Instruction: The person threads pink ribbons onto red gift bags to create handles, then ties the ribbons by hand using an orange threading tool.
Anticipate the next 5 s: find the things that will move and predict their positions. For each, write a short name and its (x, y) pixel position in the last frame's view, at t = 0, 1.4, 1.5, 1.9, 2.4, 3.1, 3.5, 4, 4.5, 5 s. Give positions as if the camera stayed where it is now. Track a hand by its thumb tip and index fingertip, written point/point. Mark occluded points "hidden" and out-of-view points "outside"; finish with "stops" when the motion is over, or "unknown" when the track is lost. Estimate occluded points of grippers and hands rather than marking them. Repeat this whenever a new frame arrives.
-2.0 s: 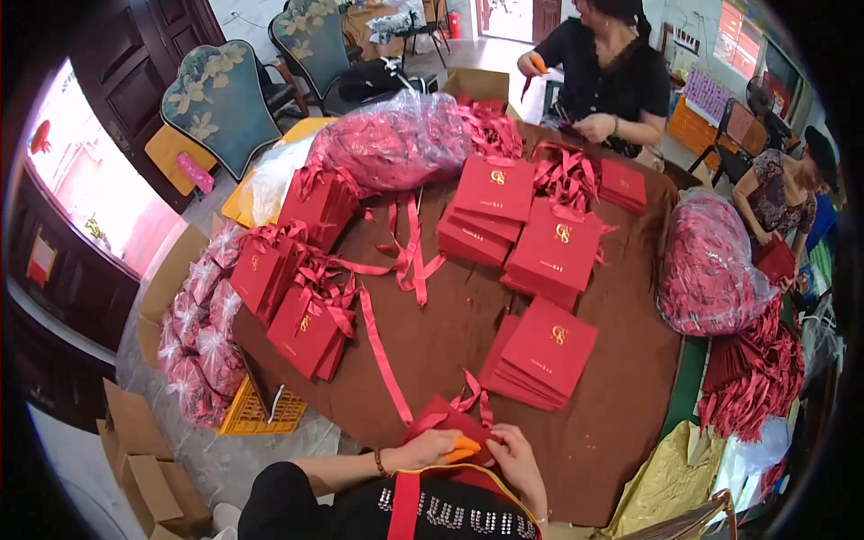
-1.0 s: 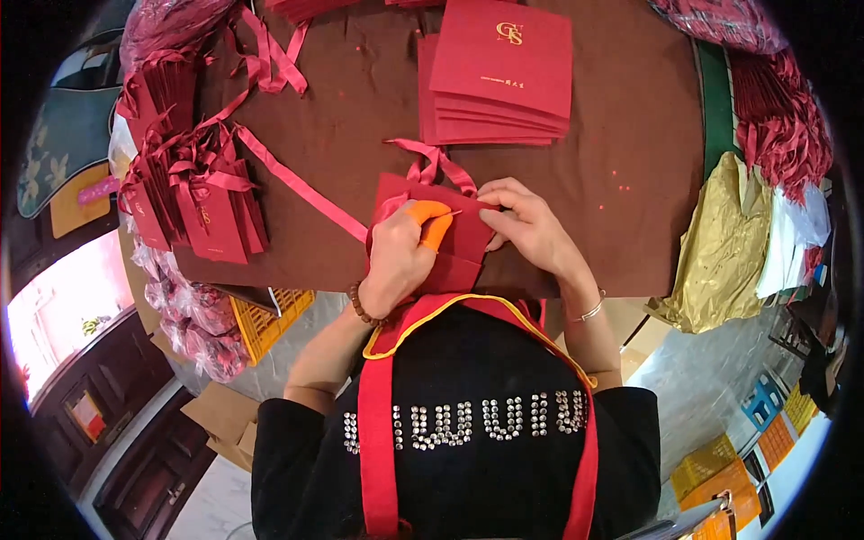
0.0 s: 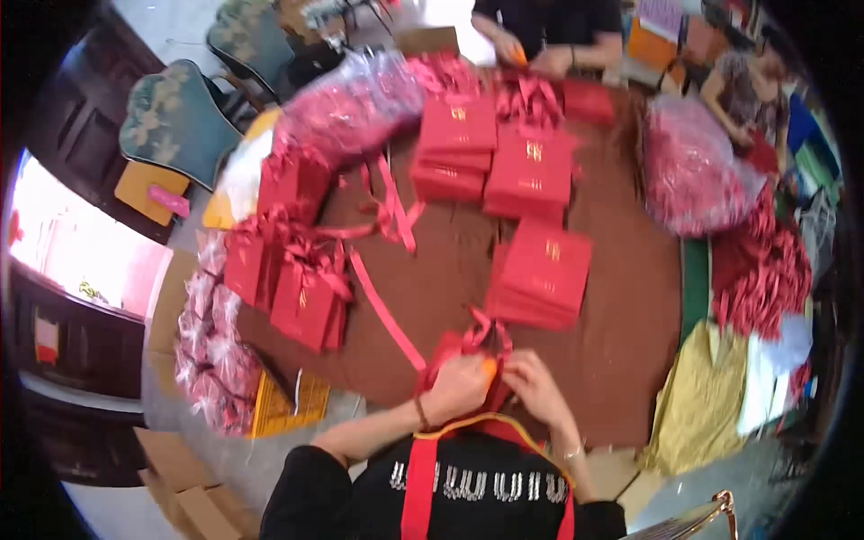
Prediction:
red gift bag with gold logo: (466, 371) (441, 375) (437, 380) (458, 389) (448, 393) (443, 389) (440, 391) (433, 387) (442, 359) (290, 299)
pink satin ribbon: (435, 364) (436, 376) (436, 382) (449, 392) (430, 414) (438, 411) (437, 414) (440, 368) (467, 335) (305, 268)
left hand: (486, 379)/(485, 377) (453, 342)/(460, 345) (454, 352)/(463, 352) (480, 358)/(490, 347) (477, 353)/(490, 342) (466, 338)/(479, 329) (466, 338)/(481, 328) (470, 278)/(481, 259) (417, 360)/(422, 312) (269, 321)/(255, 283)
right hand: (506, 376)/(503, 371) (452, 369)/(467, 361) (448, 371)/(462, 363) (474, 374)/(492, 362) (480, 386)/(487, 376) (479, 387)/(481, 376) (473, 390)/(475, 374) (463, 395)/(471, 375) (488, 357)/(506, 333) (465, 351)/(477, 325)

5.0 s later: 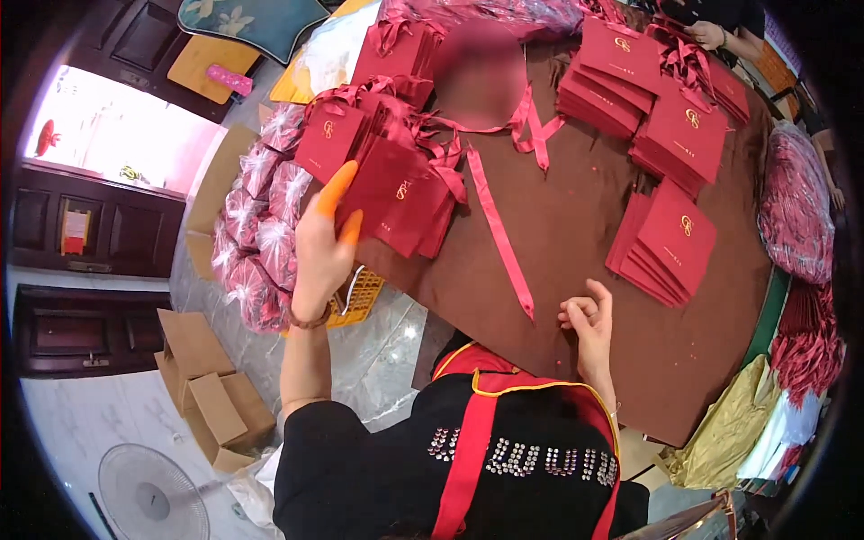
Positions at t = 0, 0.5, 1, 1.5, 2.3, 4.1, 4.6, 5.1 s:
red gift bag with gold logo: (678, 234) (678, 234) (678, 236) (668, 241) (563, 346) (563, 362) (558, 357) (558, 356)
pink satin ribbon: (425, 165) (405, 156) stops
pink satin ribbon: (499, 236) (499, 236) (504, 225) (500, 220) (505, 232) (521, 267) stops
left hand: (358, 221)/(350, 171) (411, 211)/(411, 186) (512, 310)/(529, 301) (540, 299)/(542, 291) (547, 287)/(552, 280) (561, 320)/(590, 290) (558, 327)/(581, 300) (557, 324)/(564, 316)
right hand: (571, 304)/(587, 279) (536, 311)/(541, 297) (704, 246)/(729, 232) (685, 239)/(700, 225) (597, 332)/(610, 327) (583, 330)/(576, 315) (581, 333)/(577, 319) (577, 337)/(577, 321)

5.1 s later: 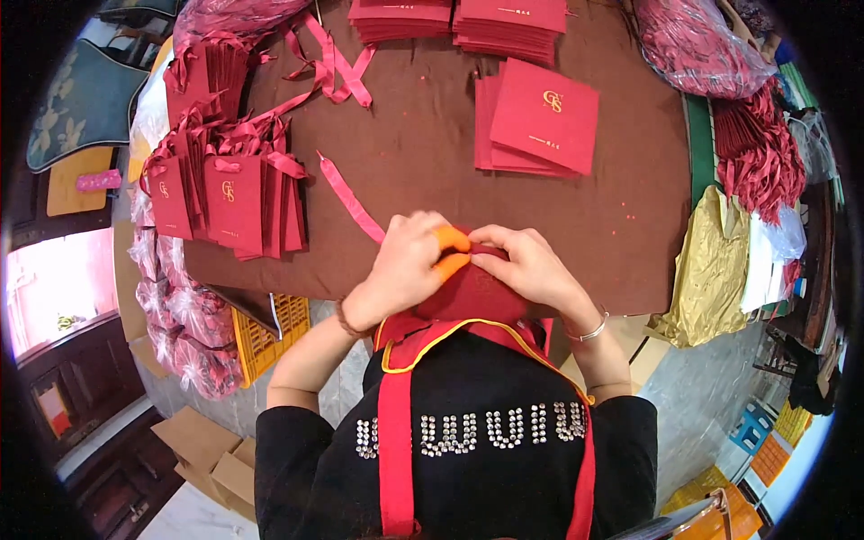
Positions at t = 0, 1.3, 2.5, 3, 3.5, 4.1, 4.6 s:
pink satin ribbon: (359, 213) (362, 218) (384, 238) (431, 225) (408, 239) (399, 240) (390, 248)
left hand: (453, 252)/(456, 241) (471, 233)/(481, 232) (296, 231)/(317, 211) (410, 247)/(409, 236) (479, 278)/(478, 269) (476, 268)/(469, 264) (479, 270)/(472, 268)
right hand: (480, 256)/(475, 239) (467, 263)/(475, 249) (518, 269)/(526, 246) (523, 271)/(531, 253) (512, 262)/(511, 254) (501, 265)/(501, 254) (499, 267)/(495, 261)

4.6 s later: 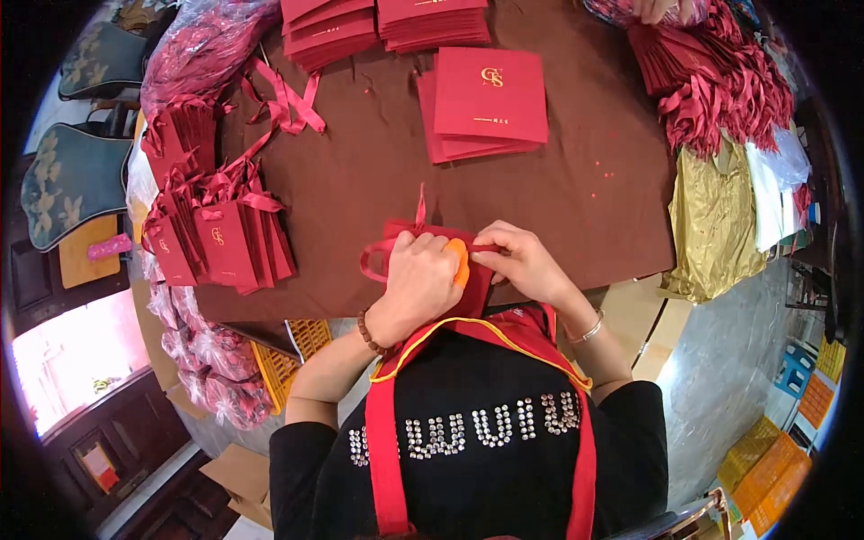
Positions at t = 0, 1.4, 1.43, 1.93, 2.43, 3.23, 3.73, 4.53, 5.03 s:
red gift bag with gold logo: (443, 274) (427, 278) (427, 279) (427, 280) (422, 279) (455, 250) (442, 242) (445, 249) (445, 265)
pink satin ribbon: (367, 256) (401, 297) (401, 297) (397, 292) (411, 280) (460, 165) (466, 172) (489, 190) (465, 182)
pink satin ribbon: (293, 97) (293, 97) (293, 97) (293, 97) (293, 97) (293, 97) (293, 97) (356, 183) (359, 197)
left hand: (458, 261)/(450, 260) (448, 247)/(438, 246) (446, 249)/(438, 247) (446, 210)/(439, 215) (455, 180)/(452, 182) (426, 203)/(426, 176) (345, 163)/(354, 136) (390, 243)/(404, 232) (409, 251)/(410, 242)
right hand: (477, 254)/(474, 249) (460, 261)/(465, 253) (459, 261)/(465, 253) (462, 267)/(463, 258) (453, 276)/(459, 240) (462, 224)/(479, 182) (472, 218)/(470, 212) (437, 221)/(433, 199) (444, 239)/(437, 217)

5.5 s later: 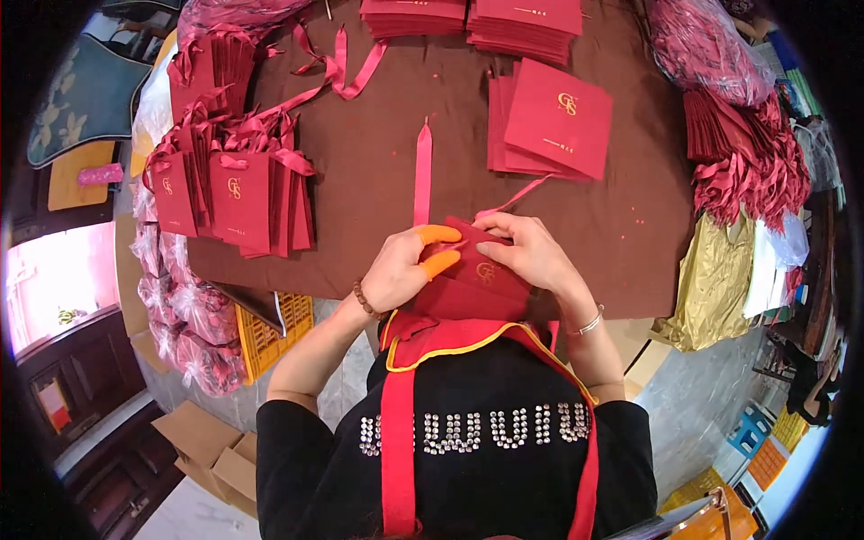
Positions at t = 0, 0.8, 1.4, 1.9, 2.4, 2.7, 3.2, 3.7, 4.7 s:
red gift bag with gold logo: (479, 275) (480, 276) (467, 287) (460, 290) (459, 289) (459, 286) (459, 285) (464, 275) (477, 274)
pink satin ribbon: (516, 197) (516, 200) (513, 206) (503, 219) (505, 224) (510, 223) (506, 222) (510, 216) (513, 220)
pink satin ribbon: (423, 189) (420, 189) (424, 169) (427, 173) (422, 172) (421, 176) (420, 179) (408, 218) (374, 222)
left hand: (448, 250)/(455, 234) (453, 252)/(454, 244) (457, 253)/(452, 230) (459, 240)/(466, 241) (455, 262)/(455, 259) (463, 250)/(464, 250) (451, 257)/(460, 256) (461, 177)/(462, 171) (293, 167)/(297, 147)
right hand: (484, 247)/(478, 227) (481, 250)/(478, 228) (479, 258)/(479, 237) (465, 278)/(479, 254) (457, 277)/(474, 263) (457, 271)/(469, 258) (457, 274)/(467, 258) (464, 255)/(469, 235) (515, 263)/(530, 248)

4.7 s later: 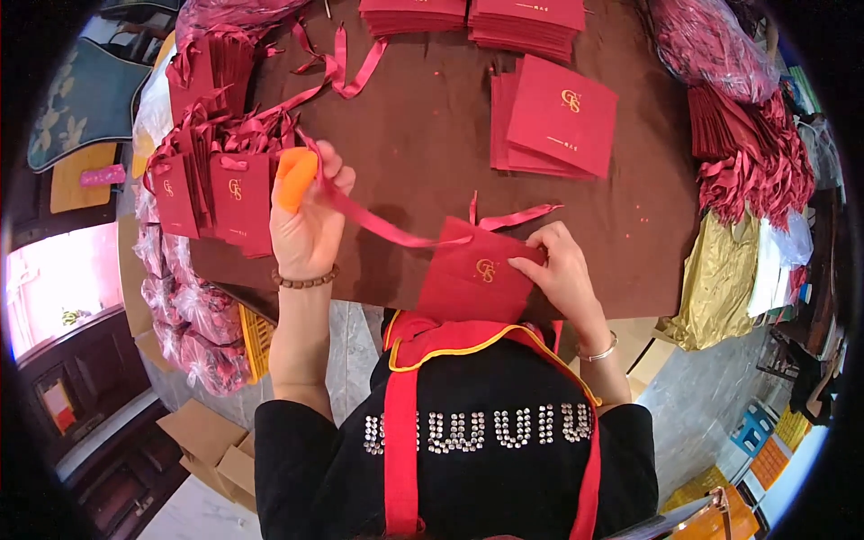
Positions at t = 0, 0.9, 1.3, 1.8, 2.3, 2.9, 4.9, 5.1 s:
red gift bag with gold logo: (479, 273) (482, 276) (482, 276) (481, 276) (477, 276) (479, 273) (463, 289) (462, 284)
pink satin ribbon: (374, 223) (417, 248) (417, 244) (415, 244) (414, 246) (419, 243) (437, 302) (448, 303)
left hand: (292, 168)/(295, 148) (492, 279)/(496, 248) (487, 264)/(491, 249) (491, 257)/(493, 249) (489, 275)/(502, 262) (500, 272)/(508, 260) (504, 241)/(495, 239) (507, 215)/(498, 217)
right hand: (517, 261)/(533, 245) (512, 262)/(516, 249) (512, 263)/(514, 251) (514, 265)/(515, 251) (520, 269)/(518, 261) (523, 274)/(524, 262) (500, 275)/(509, 265) (498, 280)/(505, 270)

